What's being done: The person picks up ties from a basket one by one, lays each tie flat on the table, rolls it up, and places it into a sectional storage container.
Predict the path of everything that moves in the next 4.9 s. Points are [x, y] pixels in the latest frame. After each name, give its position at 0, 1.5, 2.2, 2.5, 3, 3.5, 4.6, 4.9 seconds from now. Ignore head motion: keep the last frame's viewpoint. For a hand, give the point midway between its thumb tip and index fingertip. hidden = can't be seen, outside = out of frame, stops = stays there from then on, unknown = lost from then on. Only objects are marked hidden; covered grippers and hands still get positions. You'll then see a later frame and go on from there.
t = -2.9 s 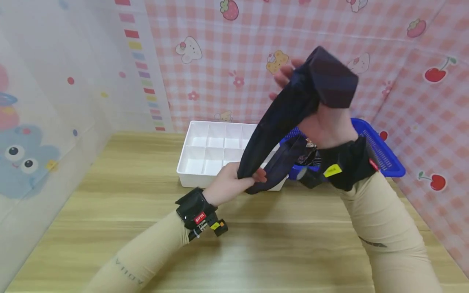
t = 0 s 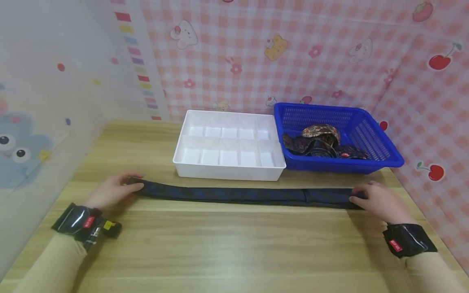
dark navy tie: [249, 195] [281, 197] [280, 198] [287, 197] [295, 196] stops
left hand: [147, 178] [178, 191] [187, 173] [206, 172] [225, 185] [216, 173] [203, 189] [204, 185]
right hand: [340, 194] [199, 202] [200, 188] [215, 185] [231, 190] [219, 177] [226, 190] [224, 188]

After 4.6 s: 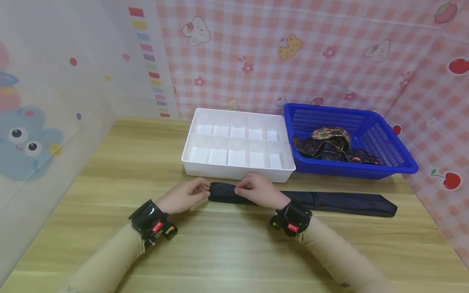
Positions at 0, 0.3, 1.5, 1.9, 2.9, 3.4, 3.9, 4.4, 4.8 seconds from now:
dark navy tie: [300, 199] [301, 199] [309, 200] [300, 200] [288, 200] [300, 200] [310, 200] [306, 199] [295, 198]
left hand: [210, 189] [212, 185] [241, 197] [227, 202] [223, 184] [239, 184] [258, 196] [243, 192] [226, 192]
right hand: [234, 190] [232, 189] [248, 186] [237, 191] [233, 195] [247, 189] [264, 194] [263, 194] [253, 193]

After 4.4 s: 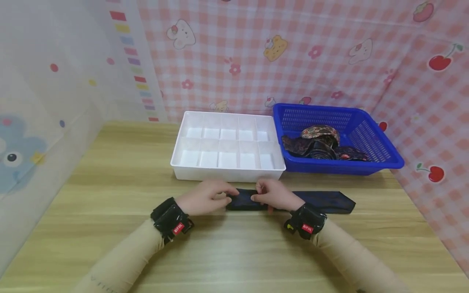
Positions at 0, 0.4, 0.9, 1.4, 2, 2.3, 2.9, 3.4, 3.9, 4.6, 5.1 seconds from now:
dark navy tie: [297, 199] [286, 197] [233, 196] [254, 198] [263, 200] [256, 199] [229, 200] [244, 195] [264, 194] [248, 199] [232, 206]
left hand: [234, 194] [217, 195] [206, 188] [245, 193] [255, 201] [226, 193] [203, 201] [231, 195] [260, 202] [239, 215] [217, 216]
right hand: [254, 195] [244, 195] [228, 188] [254, 190] [263, 194] [257, 194] [232, 195] [249, 194] [272, 186] [246, 205] [233, 211]

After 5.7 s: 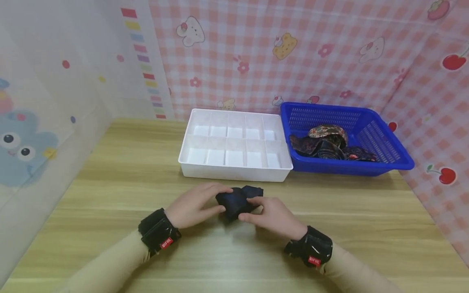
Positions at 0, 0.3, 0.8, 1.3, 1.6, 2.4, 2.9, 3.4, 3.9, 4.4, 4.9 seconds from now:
dark navy tie: [238, 202] [248, 198] [252, 192] [251, 199] [253, 203] [241, 207] [235, 196] [234, 189] [236, 177] [207, 145] [199, 148]
left hand: [229, 198] [249, 186] [243, 183] [248, 188] [250, 193] [243, 198] [236, 192] [240, 181] [242, 170] [211, 136] [200, 138]
right hand: [242, 206] [250, 195] [260, 188] [257, 195] [254, 203] [242, 204] [234, 195] [233, 181] [235, 167] [242, 166] [243, 167]

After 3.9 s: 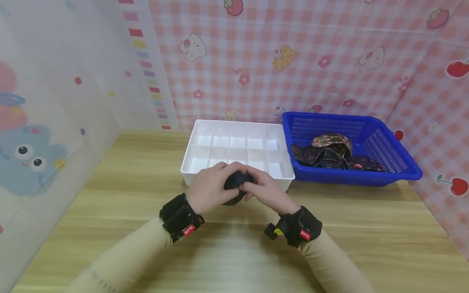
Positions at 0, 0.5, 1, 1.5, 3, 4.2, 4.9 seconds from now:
dark navy tie: [236, 186] [208, 154] [201, 157] [204, 158] [197, 162] stops
blue and orange patterned tie: [306, 155] [306, 155] [306, 155] [306, 155] [306, 155] [316, 156] hidden
left hand: [242, 179] [212, 145] [203, 148] [207, 153] [180, 156] [180, 157] unknown
right hand: [235, 176] [243, 175] [244, 176] [246, 176] [259, 168] [331, 160] unknown

